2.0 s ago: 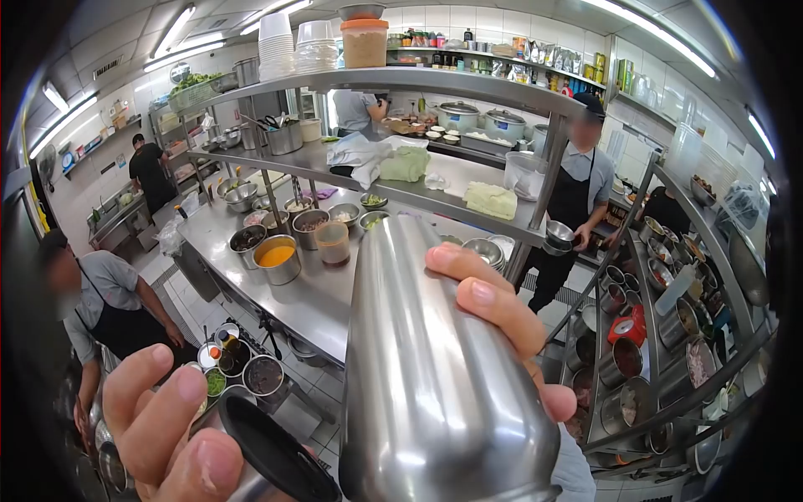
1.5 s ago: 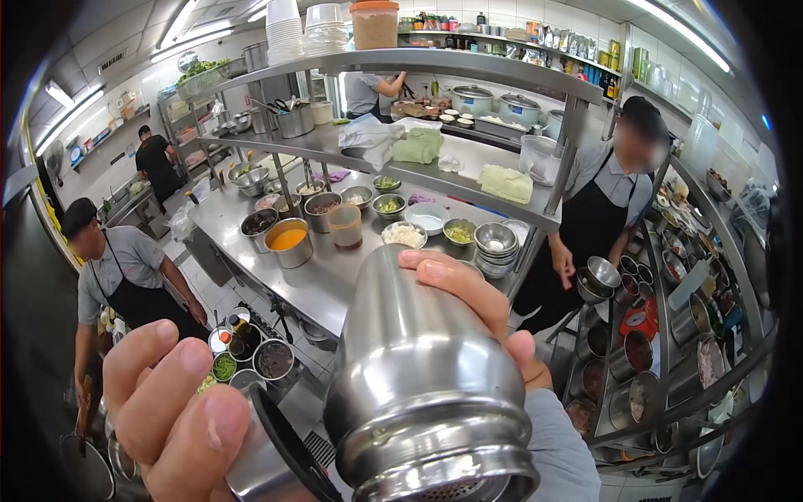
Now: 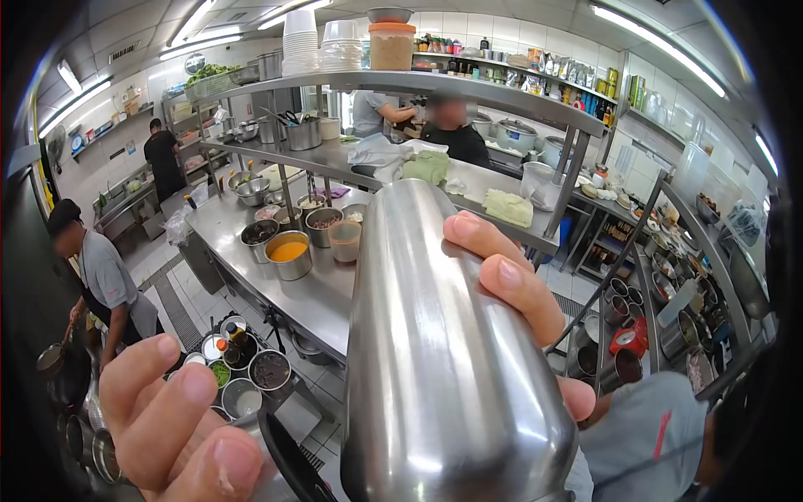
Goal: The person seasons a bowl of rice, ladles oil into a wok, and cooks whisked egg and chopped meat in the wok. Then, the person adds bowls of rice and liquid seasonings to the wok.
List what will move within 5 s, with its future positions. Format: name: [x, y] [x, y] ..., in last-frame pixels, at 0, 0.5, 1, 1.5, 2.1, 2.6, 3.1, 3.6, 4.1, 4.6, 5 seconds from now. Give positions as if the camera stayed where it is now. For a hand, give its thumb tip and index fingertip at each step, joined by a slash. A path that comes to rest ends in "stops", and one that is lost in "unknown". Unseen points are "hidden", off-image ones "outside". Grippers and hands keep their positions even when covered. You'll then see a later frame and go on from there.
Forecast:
stainless steel flask: [445, 351] [460, 360] [469, 357] [466, 334] [394, 359] [351, 335] [379, 352] [319, 416] [309, 423] [320, 361] hidden
steel flask lid with black lining: [289, 464] [300, 481] [311, 480] [309, 461] [276, 377] [294, 295] [351, 312] [269, 377] [268, 396] hidden hidden
left hand: [310, 495]/outside outside/[244, 499] [314, 471]/outside [315, 485]/[283, 473] [327, 454]/[275, 361] [326, 335]/[321, 263] [295, 274]/[300, 232] [289, 394]/[294, 365] [275, 401]/[273, 374] outside outside
right hand: [569, 398]/[485, 259] [595, 414]/[502, 257] [595, 412]/[516, 267] [591, 393]/[511, 241] [416, 333]/[387, 265] [351, 383]/[344, 277] [396, 383]/[356, 296] [337, 423]/[291, 388] [308, 433]/[298, 401] [312, 349]/[327, 342] [307, 331]/[309, 330]

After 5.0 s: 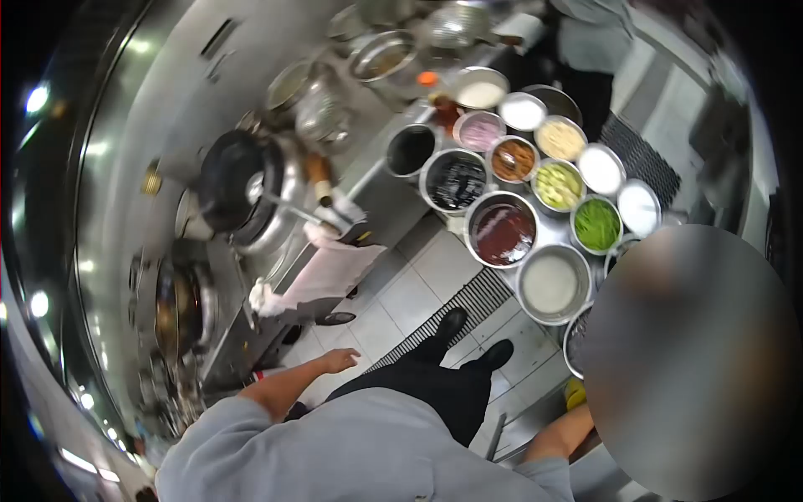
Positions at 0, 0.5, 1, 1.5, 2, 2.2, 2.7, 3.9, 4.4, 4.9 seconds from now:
long steel ladle with wooden grip: [291, 208] [291, 208] [269, 203] [257, 135] [268, 156] [280, 147] [263, 142] [255, 172] [246, 132] [251, 113]
black wok: [235, 179] [235, 179] [235, 179] [235, 179] [235, 179] [235, 179] [235, 179] [202, 209] [220, 201] [220, 193]
small white cloth: [263, 297] [263, 297] [263, 297] [263, 297] [263, 297] [263, 297] [263, 288] [235, 256] [245, 245] [251, 235]
left hand: [356, 364]/[359, 355] [333, 348]/[337, 341] [240, 258]/[237, 249] [245, 228]/[232, 216] [236, 229]/[220, 220] [231, 230]/[232, 226] [247, 291]/[241, 285] [221, 259]/[216, 259] [228, 243]/[231, 241] [231, 232]/[240, 230]
right hand: [652, 359]/[655, 357] [376, 272]/[380, 261] [287, 235]/[296, 232] [248, 186]/[256, 181] [264, 193]/[271, 187] [281, 190]/[283, 176] [267, 198]/[273, 185] [262, 216]/[265, 199] [240, 178]/[245, 166] [236, 170]/[245, 159]

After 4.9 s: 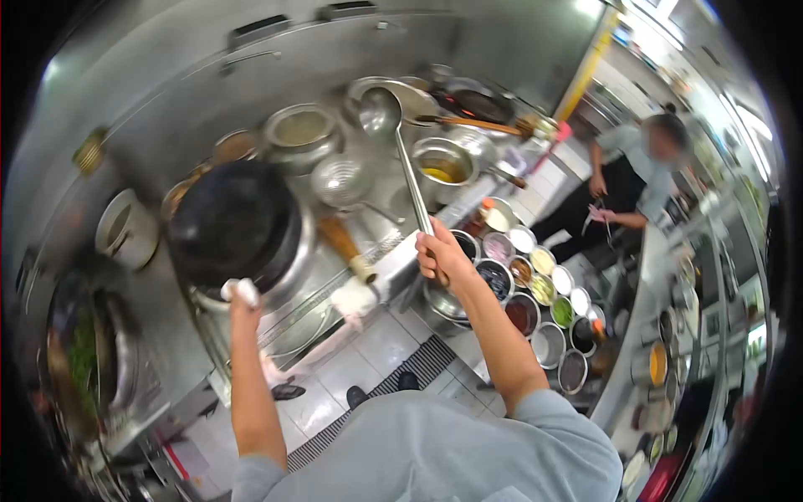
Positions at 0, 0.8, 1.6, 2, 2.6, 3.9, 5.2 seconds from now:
long steel ladle with wooden grip: [409, 176] [471, 180] [488, 160] [355, 188] [268, 235] [268, 234] [605, 489]
small white cloth: [241, 291] [278, 374] [283, 368] [248, 293] [250, 372] [276, 418] hidden
left hand: [232, 283]/[243, 283] [260, 359]/[267, 354] [269, 349]/[279, 346] [236, 282]/[245, 291] [233, 362]/[241, 355] [281, 417]/[276, 410] [535, 462]/[542, 457]
right hand: [422, 238]/[420, 228] [482, 184]/[485, 187] [501, 184]/[501, 191] [399, 202]/[373, 206] [299, 270]/[301, 251] [296, 283]/[297, 262] outside/[581, 499]

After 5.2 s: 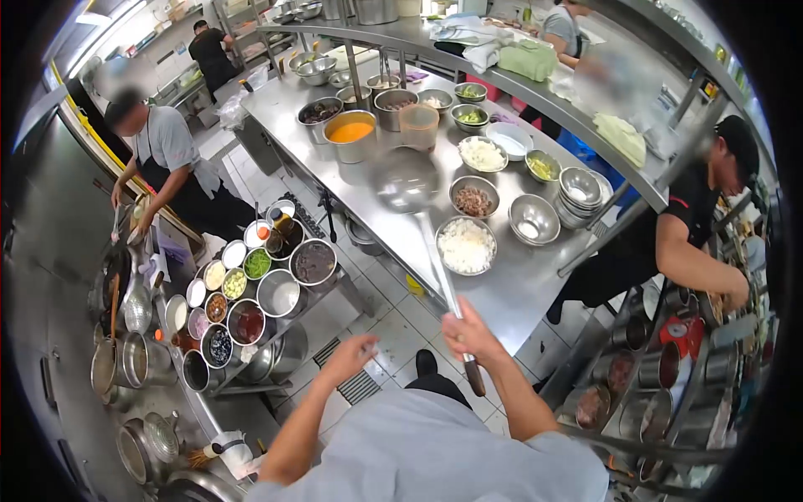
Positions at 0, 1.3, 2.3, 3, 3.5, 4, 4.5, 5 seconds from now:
long steel ladle with wooden grip: [437, 261] [365, 127] [347, 123] [354, 109] [356, 115] [340, 87] [290, 207] [194, 468]
steel bowl of chopped meat: [473, 198] [298, 130] [280, 121] [278, 112] [279, 110] [313, 93] [242, 226] outside
left hand: [374, 352]/[374, 338] [303, 175]/[301, 181] [288, 166]/[287, 172] [282, 159]/[282, 166] [284, 155]/[282, 161] [327, 119]/[326, 124] [265, 251]/[265, 254] [219, 487]/[225, 490]
right hand: [445, 320]/[441, 299] [368, 139]/[372, 140] [355, 124]/[357, 127] [366, 110]/[364, 115] [370, 115]/[359, 118] [360, 91]/[347, 94] [322, 201]/[309, 210] [198, 455]/[202, 469]

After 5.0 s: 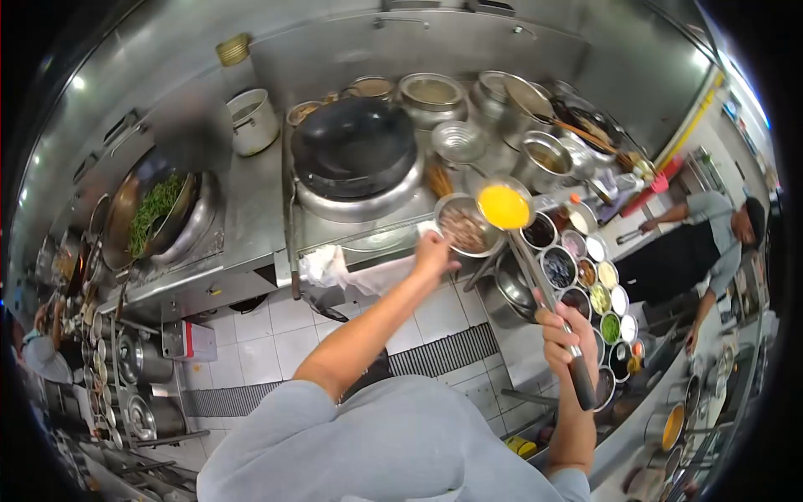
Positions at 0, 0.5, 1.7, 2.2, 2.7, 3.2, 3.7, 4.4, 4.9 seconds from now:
long steel ladle with wooden grip: [532, 270] [378, 167] [384, 172] [384, 172] [384, 172] [384, 172] [387, 159] [385, 136] [382, 136]
steel bowl of chopped meat: [467, 226] [270, 198] [364, 131] [239, 222] [218, 229] [218, 254] [221, 266] [215, 284] [226, 304]
left hand: [452, 237]/[446, 242] [260, 216]/[257, 223] [342, 150]/[341, 155] [226, 248]/[228, 253] [205, 254]/[205, 261] [204, 281]/[205, 283] [209, 291]/[208, 296] [203, 308]/[203, 312] [214, 326]/[218, 326]
right hand: [564, 306]/[542, 295] [380, 183]/[381, 180] [435, 265]/[434, 261] [356, 182]/[352, 172] [339, 178]/[340, 172] [447, 268]/[445, 249] [404, 190]/[408, 172] [408, 150]/[402, 137] [397, 145]/[394, 135]

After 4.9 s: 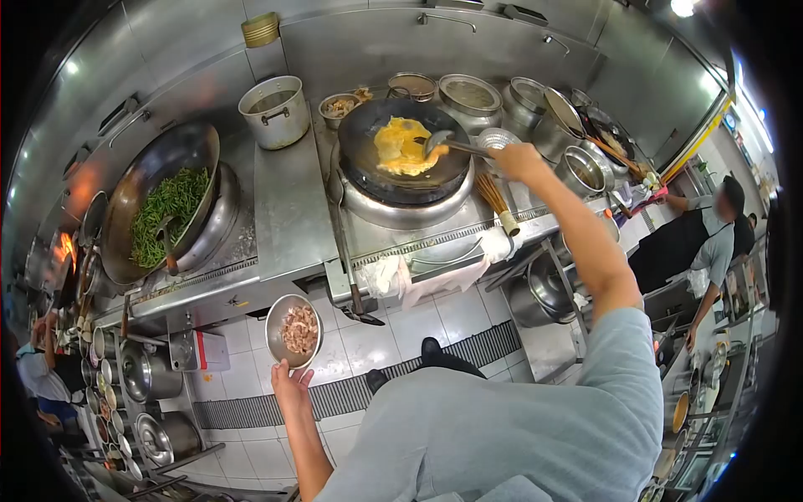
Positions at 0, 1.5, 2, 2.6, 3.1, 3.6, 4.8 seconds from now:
long steel ladle with wooden grip: [470, 149] [484, 145] [467, 161] [469, 157] [464, 165] [480, 175] hidden
steel bowl of chopped meat: [294, 331] [388, 294] [372, 296] [353, 237] [331, 177] [344, 160] [465, 67]
left hand: [283, 360]/[284, 358] [384, 328]/[385, 327] [371, 331]/[370, 329] [340, 268]/[338, 272] [314, 201]/[312, 208] [326, 178]/[325, 183] [449, 103]/[445, 99]
right hand: [499, 165]/[491, 152] [531, 152]/[513, 138] [513, 179]/[502, 166] [501, 185]/[495, 167] [496, 197]/[490, 177] [516, 199]/[508, 176] [513, 219]/[514, 199]

